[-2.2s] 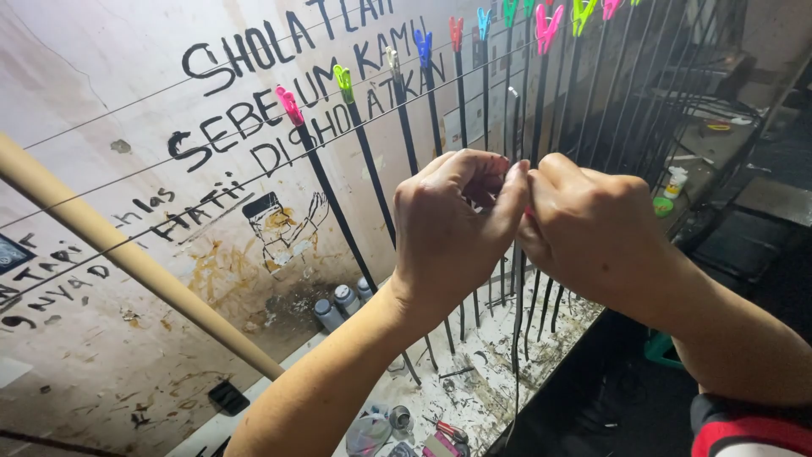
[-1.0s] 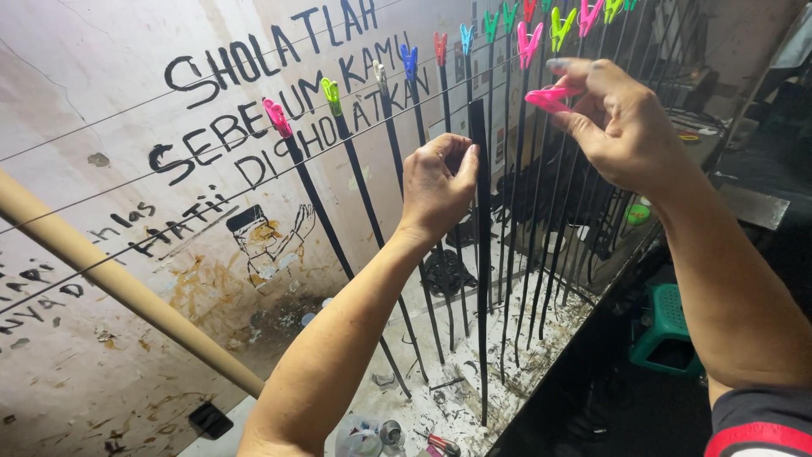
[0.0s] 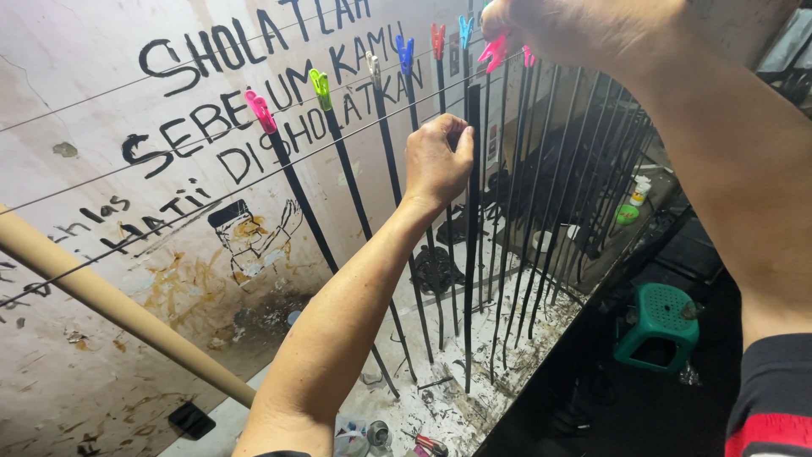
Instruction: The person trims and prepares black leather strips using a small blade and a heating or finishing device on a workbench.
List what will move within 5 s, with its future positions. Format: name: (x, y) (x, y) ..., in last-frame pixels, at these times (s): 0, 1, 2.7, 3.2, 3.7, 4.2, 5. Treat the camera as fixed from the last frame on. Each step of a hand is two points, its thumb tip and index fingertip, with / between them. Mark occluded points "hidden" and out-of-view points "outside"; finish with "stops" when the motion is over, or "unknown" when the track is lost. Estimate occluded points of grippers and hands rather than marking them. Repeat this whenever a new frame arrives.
long black leather strip: (472, 237) (471, 249) (475, 374) stops
pink clothespin: (494, 53) (480, 70) hidden hidden hidden hidden hidden
left hand: (469, 129)/(470, 125) (469, 123)/(471, 125) (487, 320)/(485, 297) (472, 399)/(466, 375) outside/(426, 447) outside outside
right hand: (486, 32)/(502, 54) (510, 58)/(466, 61) (525, 385)/(555, 374) outside outside outside outside

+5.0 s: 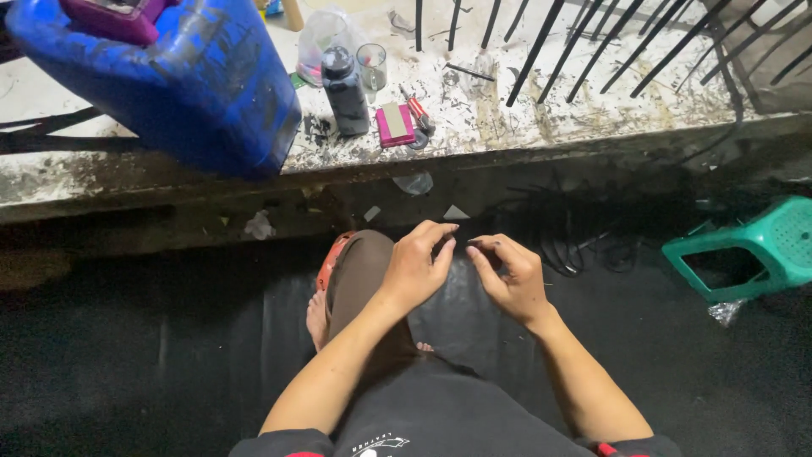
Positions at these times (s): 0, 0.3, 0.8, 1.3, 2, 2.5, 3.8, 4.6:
dark paint-stained bottle: (344, 91) (344, 91) (344, 91) (344, 91) (344, 91) (342, 72) (317, 59) (318, 64)
small magenta tray with gray strip: (395, 124) (395, 124) (395, 124) (395, 124) (388, 120) (386, 120) (362, 109) (362, 109)
red and white screwdriver: (416, 110) (416, 110) (416, 110) (416, 110) (416, 110) (416, 110) (402, 106) (390, 108)
round black cap: (419, 140) (419, 140) (419, 140) (419, 140) (419, 140) (419, 140) (419, 140) (382, 140)
left hand: (452, 240)/(456, 227) (429, 233)/(433, 221) (357, 205)/(363, 195) (353, 177)/(356, 168) (354, 132)/(341, 119) (359, 80)/(319, 68) (345, 89)/(301, 72) (364, 124)/(337, 105)
right hand: (471, 245)/(472, 249) (454, 224)/(459, 225) (384, 168)/(404, 155) (384, 146)/(402, 124) (377, 144)/(395, 122) (372, 143)/(393, 121) (403, 140)/(409, 122) (391, 134)/(401, 124)

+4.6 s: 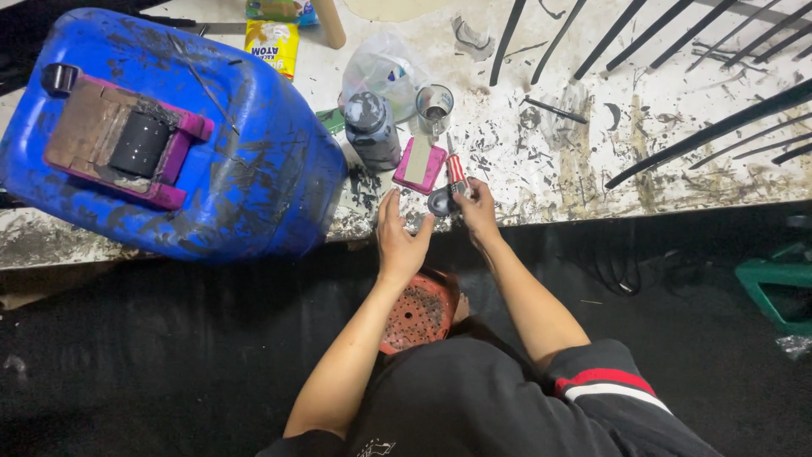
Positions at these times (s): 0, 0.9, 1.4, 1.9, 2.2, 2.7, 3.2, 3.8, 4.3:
red and white screwdriver: (455, 169) (417, 211) (410, 205) stops
left hand: (431, 219)/(398, 193) (413, 254)/(399, 240) (417, 259)/(404, 244) (425, 258)/(412, 243) (427, 253)/(416, 237) (425, 233)/(418, 225) (421, 228)/(418, 235) (415, 229)/(414, 236) (427, 231)/(424, 234)
right hand: (453, 196)/(464, 180) (430, 236)/(434, 219) (421, 230)/(432, 213) (418, 236)/(431, 213) (424, 210)/(433, 196) (423, 72)/(420, 72) (390, 82)/(390, 81) (400, 71)/(402, 77) (414, 50)/(423, 49)

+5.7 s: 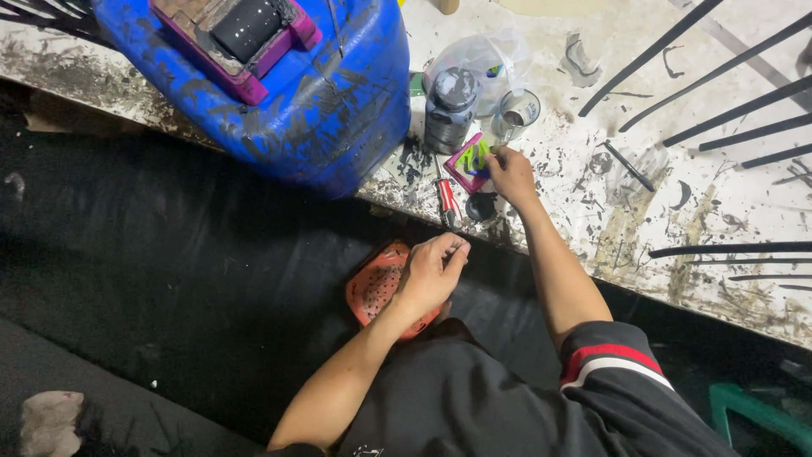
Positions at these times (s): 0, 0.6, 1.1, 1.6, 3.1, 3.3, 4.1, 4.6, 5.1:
long black leather strip: hidden hidden hidden hidden (160, 37) (156, 31) outside outside outside
left hand: (466, 247)/(467, 251) (424, 232)/(427, 234) (130, 257)/(143, 256) (27, 225)/(41, 220) (36, 38)/(47, 32) (40, 35)/(49, 29) outside outside outside
right hand: (489, 154)/(491, 153) (475, 179)/(474, 181) outside outside (198, 43)/(199, 38) (197, 44)/(195, 36) outside outside outside

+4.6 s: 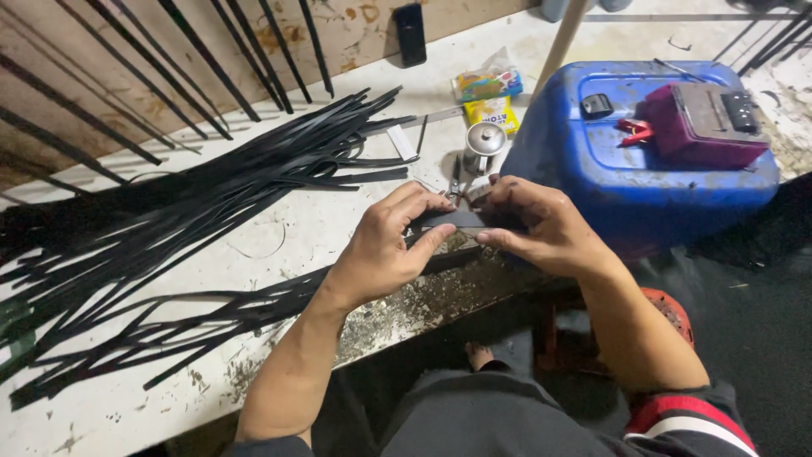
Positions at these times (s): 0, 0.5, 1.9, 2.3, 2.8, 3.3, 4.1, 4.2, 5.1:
long black leather strip: (450, 220) (592, 152) hidden hidden hidden (751, 84) (717, 103) (718, 105) (738, 104)
left hand: (450, 226)/(455, 209) (573, 163)/(576, 140) (808, 69)/outside (796, 87)/outside (785, 65)/(798, 76) (747, 69)/(732, 70) (691, 105)/(685, 104) (692, 107)/(688, 104) (727, 107)/(721, 109)
right hand: (480, 233)/(490, 218) (614, 171)/(621, 154) (768, 97)/(797, 107) (763, 100)/(790, 112) (757, 95)/(761, 106) (750, 97)/(752, 89) (748, 102)/(756, 106) stops

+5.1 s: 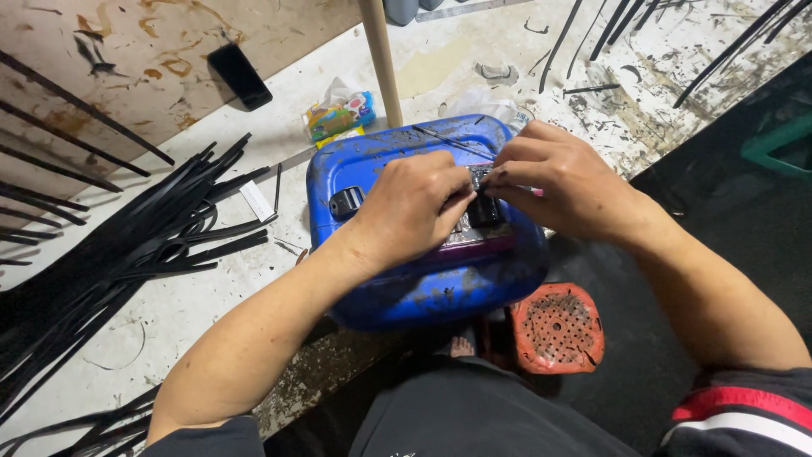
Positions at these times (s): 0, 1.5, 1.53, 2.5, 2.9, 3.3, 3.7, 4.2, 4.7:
long black leather strip: (480, 188) (498, 190) (498, 190) (503, 187) (502, 190) (492, 193) stops
right hand: (491, 188)/(501, 190) (532, 195)/(542, 187) (527, 198)/(532, 186) (543, 189)/(554, 190) (536, 185)/(547, 191) (517, 188)/(527, 193) (505, 186)/(516, 191) (508, 186)/(523, 194) (512, 186)/(526, 193)

